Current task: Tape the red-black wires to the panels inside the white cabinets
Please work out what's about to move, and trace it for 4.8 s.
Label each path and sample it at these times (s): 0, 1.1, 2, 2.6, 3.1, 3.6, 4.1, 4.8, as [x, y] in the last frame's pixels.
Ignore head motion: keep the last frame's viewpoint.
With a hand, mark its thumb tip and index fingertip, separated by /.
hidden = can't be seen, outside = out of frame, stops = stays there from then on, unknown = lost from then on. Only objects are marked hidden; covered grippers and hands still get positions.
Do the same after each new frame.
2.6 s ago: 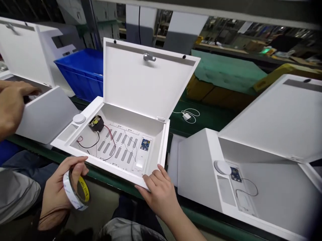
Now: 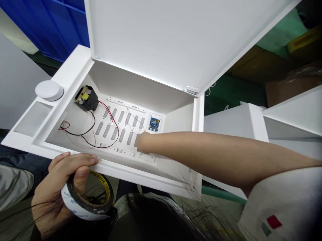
thin red-black wire: hidden [130, 122] [148, 136] stops

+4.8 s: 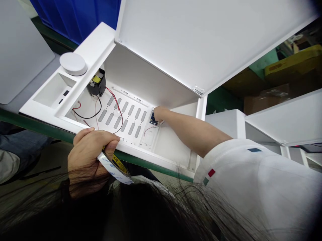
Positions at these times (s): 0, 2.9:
tape roll with yellow core: [116, 167] outside
left hand: [113, 142]/[119, 141] outside
right hand: [162, 121]/[158, 117] outside

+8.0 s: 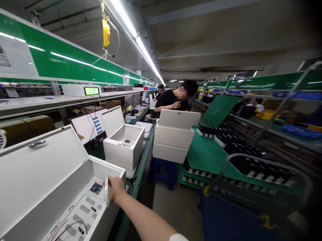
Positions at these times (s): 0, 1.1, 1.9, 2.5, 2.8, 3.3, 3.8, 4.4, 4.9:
tape roll with yellow core: [108, 191] [110, 184] [111, 188] outside outside outside outside outside hidden
white cabinet with open lid: [70, 204] [92, 198] [89, 205] [87, 198] stops
right hand: [106, 184]/[106, 186] [105, 179]/[108, 180] [103, 180]/[107, 185] outside outside outside outside outside unknown

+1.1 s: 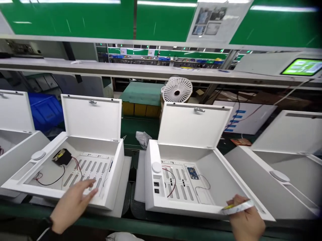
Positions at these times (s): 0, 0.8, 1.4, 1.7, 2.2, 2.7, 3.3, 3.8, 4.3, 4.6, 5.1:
tape roll with yellow core: [236, 207] [250, 221] [167, 210] [163, 195] [162, 190] [156, 197] [164, 204] [135, 213] [82, 176] [62, 159] [63, 156]
left hand: [96, 189]/[96, 182] [102, 189]/[102, 187] [174, 207]/[169, 208] [165, 194]/[164, 203] [164, 203]/[165, 199] [159, 203]/[158, 192] [170, 205]/[170, 208] [141, 209]/[146, 209] [87, 172]/[88, 175] [68, 156]/[69, 160] [65, 156]/[69, 156]
right hand: [235, 196]/[233, 199] [247, 202]/[240, 207] [173, 205]/[170, 205] [170, 203]/[171, 189] [178, 199]/[173, 192] [173, 221]/[168, 219] [193, 216]/[189, 206] [151, 215]/[143, 207] [95, 168]/[90, 163] [74, 151]/[71, 149] [71, 155]/[70, 159]

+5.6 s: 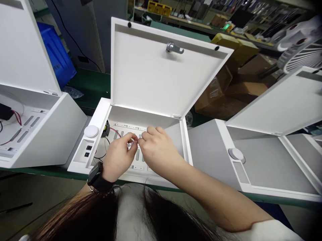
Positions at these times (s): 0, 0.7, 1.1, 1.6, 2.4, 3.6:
tape roll with yellow core: [132, 142] [119, 140] [102, 144] [97, 142] stops
red-black wire pair: [116, 133] [116, 133] [116, 133] [123, 143] [118, 146] [117, 149]
left hand: [136, 142]/[138, 141] [116, 132]/[116, 132] [98, 145]/[95, 136] [92, 146]/[86, 135] [93, 144]/[87, 135] [94, 145]/[87, 135]
right hand: [143, 144]/[143, 148] [139, 136]/[137, 137] [133, 135]/[131, 128] [119, 137]/[118, 137] [117, 142]/[116, 142] [114, 151]/[116, 142]

